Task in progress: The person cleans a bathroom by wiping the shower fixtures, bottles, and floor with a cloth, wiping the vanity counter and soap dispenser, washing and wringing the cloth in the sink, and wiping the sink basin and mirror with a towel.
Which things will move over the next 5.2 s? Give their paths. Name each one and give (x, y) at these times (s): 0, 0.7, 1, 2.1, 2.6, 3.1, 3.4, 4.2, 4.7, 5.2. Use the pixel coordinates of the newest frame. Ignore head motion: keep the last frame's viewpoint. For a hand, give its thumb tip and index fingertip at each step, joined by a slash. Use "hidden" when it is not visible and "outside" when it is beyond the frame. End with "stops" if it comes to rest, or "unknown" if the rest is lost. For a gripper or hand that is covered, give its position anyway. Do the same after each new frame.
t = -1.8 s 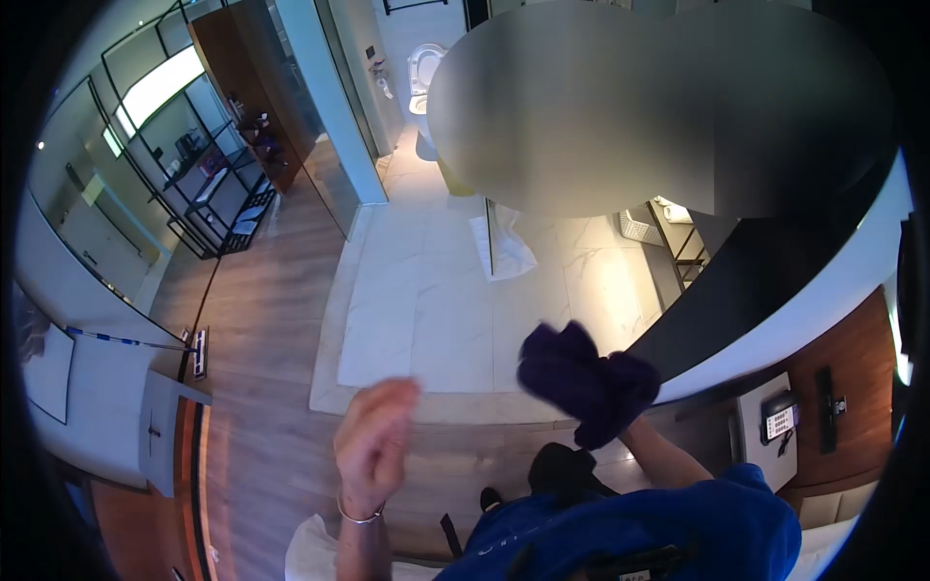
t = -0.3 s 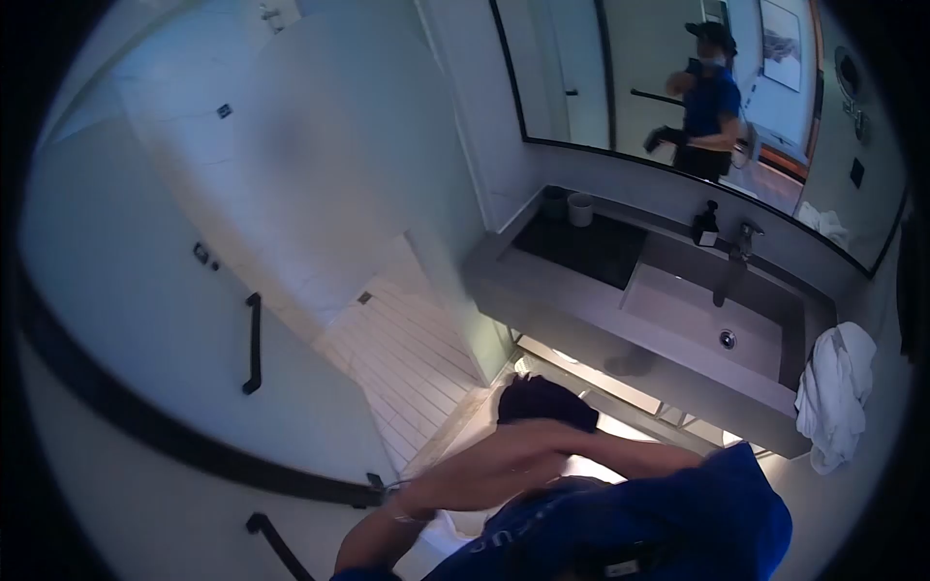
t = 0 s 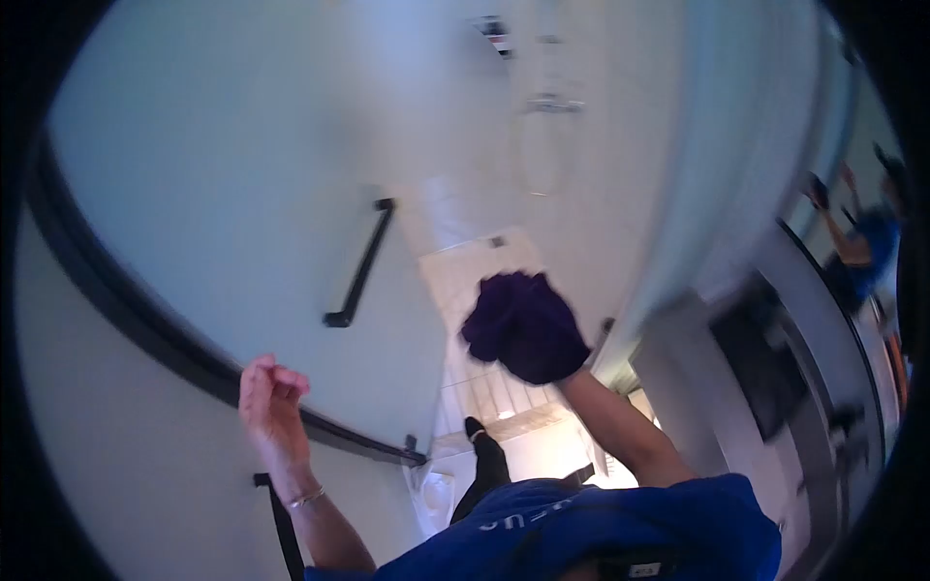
purple cloth: (523, 327) (398, 221) (403, 252) (537, 102) (568, 120) (546, 136) (535, 164) (558, 5) outside outside
frosted glass shower door with black handles: (262, 218) (293, 173) (337, 134) hidden hidden hidden hidden hidden hidden hidden
left hand: (258, 362)/(274, 350) (353, 240)/(353, 237) (386, 180)/(383, 176) (478, 131)/(481, 133) (507, 122)/(514, 121) (531, 125)/(542, 126) (527, 128)/(536, 129) outside outside (506, 11)/(512, 1)
right hand: (515, 302)/(503, 300) (401, 209)/(398, 212) (395, 243)/(387, 247) (530, 108)/(541, 100) (563, 122)/(574, 121) (541, 135)/(548, 128) (539, 160)/(546, 159) (558, 8)/outside outside outside

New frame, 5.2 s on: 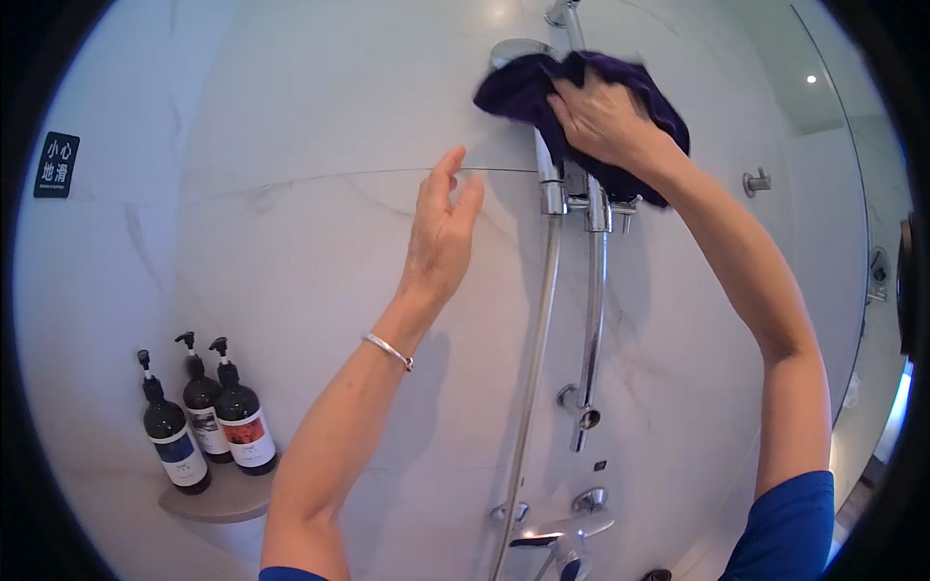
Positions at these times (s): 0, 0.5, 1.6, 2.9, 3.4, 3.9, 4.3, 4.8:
purple cloth: (584, 116) (390, 250) (475, 137) (503, 382) (463, 369) (596, 254) (611, 424) (615, 504)
left hand: (479, 181)/(459, 153) (323, 203)/(337, 188) (537, 166)/(540, 128) (531, 431)/(547, 390) (455, 380)/(448, 327) (622, 296)/(638, 234) (621, 434)/(613, 381) (595, 521)/(607, 495)
right hand: (551, 101)/(561, 85) (416, 134)/(440, 122) (550, 139)/(563, 86) (551, 133)/(559, 83) (559, 123)/(555, 89) (751, 199)/(732, 177) (740, 300)/(719, 287) (692, 430)/(677, 425)

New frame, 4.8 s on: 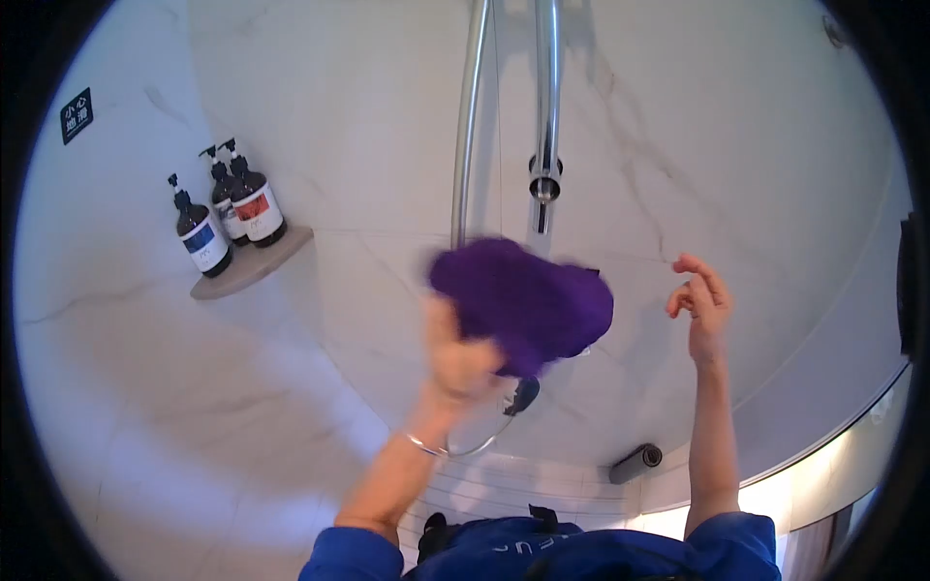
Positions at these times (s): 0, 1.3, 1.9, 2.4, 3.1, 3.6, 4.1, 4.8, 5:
purple cloth: (520, 302) (334, 225) (464, 460) (517, 489) (457, 461) (567, 426) (507, 375) (585, 427) (579, 391)
silver shower hose: (464, 189) (464, 189) (444, 325) (450, 345) (442, 409) (372, 365) (516, 372) (438, 376) (410, 362)
left hand: (500, 316)/(499, 280) (338, 198)/(347, 171) (463, 454)/(455, 432) (494, 493)/(502, 487) (431, 437)/(433, 452) (362, 402)/(359, 409) (491, 464)/(484, 456) (414, 481)/(409, 480) (404, 479)/(399, 477)
right hand: (696, 275)/(680, 259) (689, 335)/(674, 328) (589, 440)/(580, 436) (523, 486)/(517, 464) (446, 471)/(448, 460) (568, 442)/(566, 429) (527, 382)/(513, 375) (615, 380)/(607, 368) (625, 363)/(616, 340)

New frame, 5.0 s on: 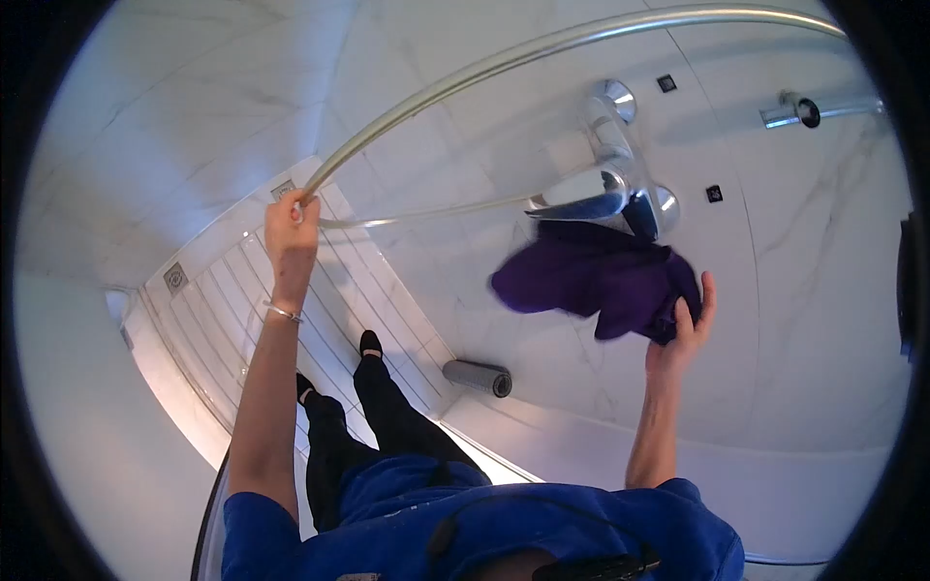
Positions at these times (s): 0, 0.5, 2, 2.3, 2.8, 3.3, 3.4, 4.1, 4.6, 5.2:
purple cloth: (599, 279) (446, 138) (393, 234) (462, 324) (411, 273) (344, 195) (364, 254) (425, 330) (194, 190) outside
frosted glass shower door with black handles: (212, 530) (212, 530) (212, 530) (212, 530) (212, 530) (212, 530) (212, 530) (251, 488) hidden hidden
silver shower hose: (458, 80) (381, 96) (725, 60) stops
left hand: (317, 202)/(310, 196) (286, 193)/(273, 174) (304, 416)/(303, 413) (306, 418)/(307, 416) (300, 439)/(300, 436) (248, 439)/(242, 428) (250, 446)/(242, 437) (240, 460)/(235, 452) (112, 250)/(128, 229) unknown
right hand: (668, 301)/(683, 273) (460, 157)/(444, 135) (440, 243)/(428, 218) (492, 307)/(474, 297) (419, 239)/(412, 230) (360, 213)/(360, 206) (393, 268)/(393, 261) (428, 323)/(419, 324) (240, 110)/(218, 96) outside

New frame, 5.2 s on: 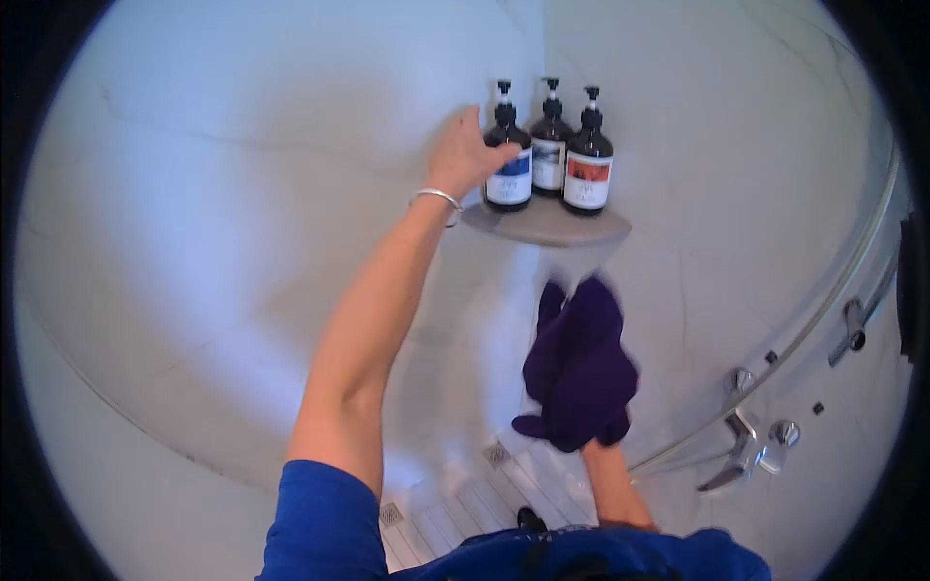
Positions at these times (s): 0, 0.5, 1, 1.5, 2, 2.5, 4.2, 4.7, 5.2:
purple cloth: (578, 363) (547, 328) (501, 220) (628, 329) (627, 313) (604, 220) (578, 313) (261, 208) outside
pump bottle with blue label: (507, 167) (529, 240) (404, 96) (501, 169) (512, 162) (512, 162) (512, 162) (512, 162) hidden
pump bottle with red label: (587, 170) (587, 170) (587, 170) (587, 170) (600, 178) (555, 121) (620, 183) (620, 183) hidden
left hand: (517, 149)/(478, 113) (548, 256)/(521, 189) (437, 109)/(390, 59) (516, 167)/(486, 123) (621, 181)/(583, 139) (584, 135)/(543, 87) (549, 150)/(507, 107) outside outside
right hand: (615, 372)/(587, 332) (588, 290)/(543, 273) (472, 223)/(492, 182) (674, 285)/(633, 277) (666, 267)/(638, 255) (587, 186)/(601, 179) (599, 266)/(568, 260) (230, 255)/(220, 218) outside

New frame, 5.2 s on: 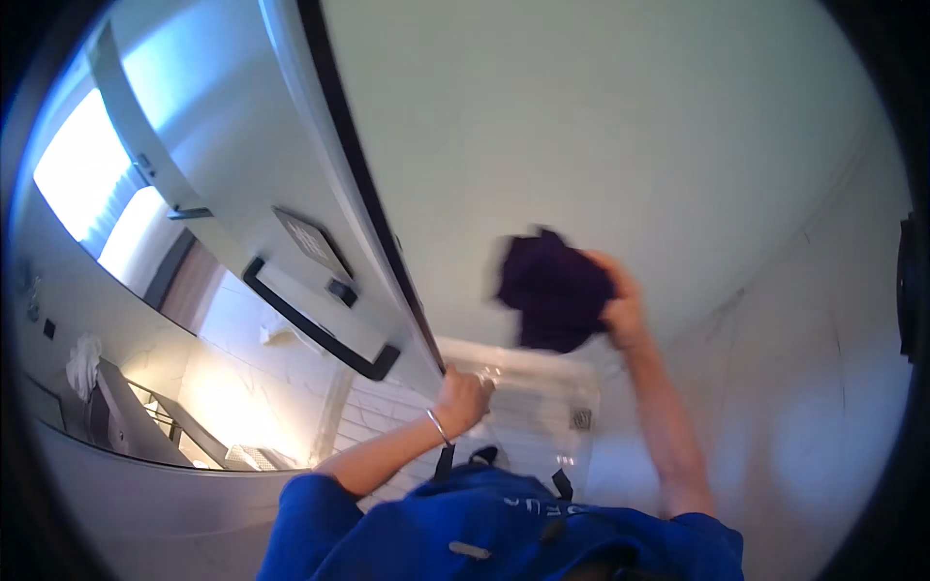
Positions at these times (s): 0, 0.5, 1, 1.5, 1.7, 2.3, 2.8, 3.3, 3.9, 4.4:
purple cloth: (552, 290) (411, 362) (343, 322) (345, 250) (363, 291) (544, 370) (436, 385) (449, 454) (547, 397) (455, 424)
frosted glass shower door with black handles: (276, 218) (154, 223) (188, 339) (286, 374) (292, 381) (337, 370) stops
left hand: (487, 412)/(484, 387) (422, 432)/(410, 431) (339, 404)/(305, 400) (263, 427)/(269, 430) (236, 458)/(227, 455) (232, 428)/(229, 430) (477, 457)/(470, 457) (479, 469)/(475, 467) (459, 430)/(457, 428) (444, 428)/(445, 423)
right hand: (587, 324)/(575, 269) (405, 347)/(389, 341) (321, 324)/(321, 307) (332, 258)/(320, 245) (369, 300)/(358, 298) (536, 357)/(541, 355) (428, 399)/(425, 391) (457, 446)/(454, 450) (549, 393)/(549, 392) (458, 423)/(457, 422)

